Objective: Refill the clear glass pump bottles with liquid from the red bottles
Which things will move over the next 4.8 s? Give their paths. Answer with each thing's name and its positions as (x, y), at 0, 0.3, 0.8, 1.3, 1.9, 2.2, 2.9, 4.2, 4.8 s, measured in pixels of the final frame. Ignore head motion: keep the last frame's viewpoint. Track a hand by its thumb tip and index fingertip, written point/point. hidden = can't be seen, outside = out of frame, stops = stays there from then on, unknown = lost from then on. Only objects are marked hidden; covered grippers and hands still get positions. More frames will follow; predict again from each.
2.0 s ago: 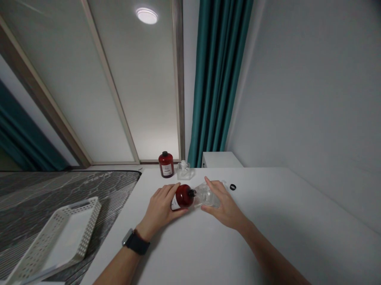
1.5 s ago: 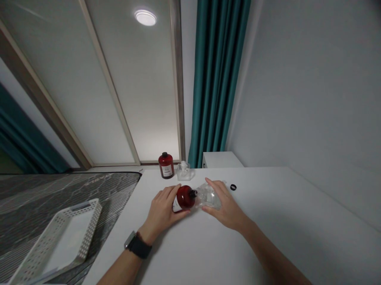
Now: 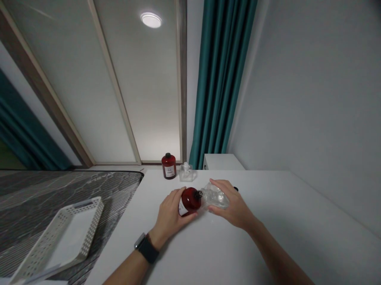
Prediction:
right hand: (209, 205)/(208, 181) (207, 203)/(207, 178) (207, 202)/(205, 177) (206, 202)/(204, 177) (206, 202)/(203, 176) (206, 202)/(203, 176) (205, 201)/(202, 175) (204, 200)/(199, 174) (204, 200)/(198, 174)

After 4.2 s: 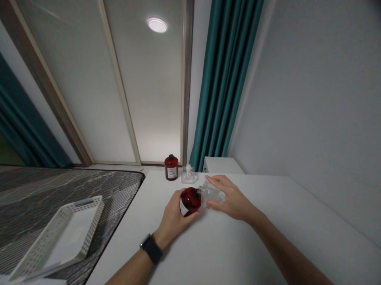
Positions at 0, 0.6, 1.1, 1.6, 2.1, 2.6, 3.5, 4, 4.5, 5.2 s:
right hand: (207, 202)/(204, 176) (207, 201)/(202, 175) (206, 202)/(202, 176) (206, 202)/(201, 176) (205, 202)/(200, 176) (205, 201)/(199, 176) (203, 201)/(196, 176) stops

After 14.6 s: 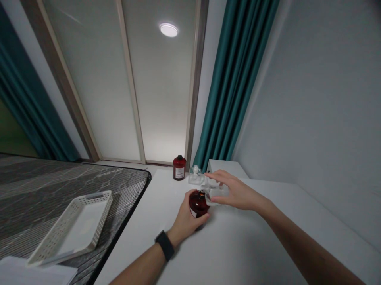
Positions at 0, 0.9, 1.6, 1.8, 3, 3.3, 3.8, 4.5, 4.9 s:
red bottle with white label: (199, 207) (200, 207) (203, 209) (204, 210) (207, 220) (207, 220) (207, 220) (207, 213) (208, 207)
clear square glass bottle: (217, 191) (218, 199) (219, 194) (220, 193) (218, 189) (212, 184) (206, 180) (206, 169) (208, 169)
left hand: (207, 214)/(197, 191) (207, 214)/(199, 191) (210, 219)/(201, 192) (209, 218)/(200, 191) (196, 193)/(197, 190) (195, 182)/(196, 175) (200, 178)/(203, 173) (201, 169)/(204, 163) (204, 168)/(205, 162)
right hand: (212, 199)/(203, 175) (219, 198)/(224, 194) (219, 197)/(226, 184) (220, 197)/(226, 184) (219, 194)/(224, 179) (212, 192)/(215, 173) (211, 190)/(215, 171) (206, 218)/(208, 193) (206, 209)/(206, 189)

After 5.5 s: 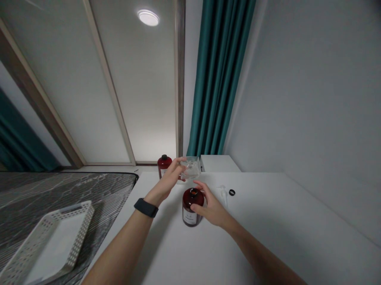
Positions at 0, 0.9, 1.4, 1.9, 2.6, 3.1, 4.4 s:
clear square glass bottle: (190, 168) (190, 171) (191, 175) stops
left hand: (186, 167)/(188, 161) (185, 172)/(187, 162) (188, 180)/(188, 166) (189, 184)/(190, 167) stops
right hand: (191, 206)/(194, 182) (203, 174)/(202, 166) (196, 177)/(194, 165) (197, 182)/(194, 167) (197, 185)/(195, 168) stops

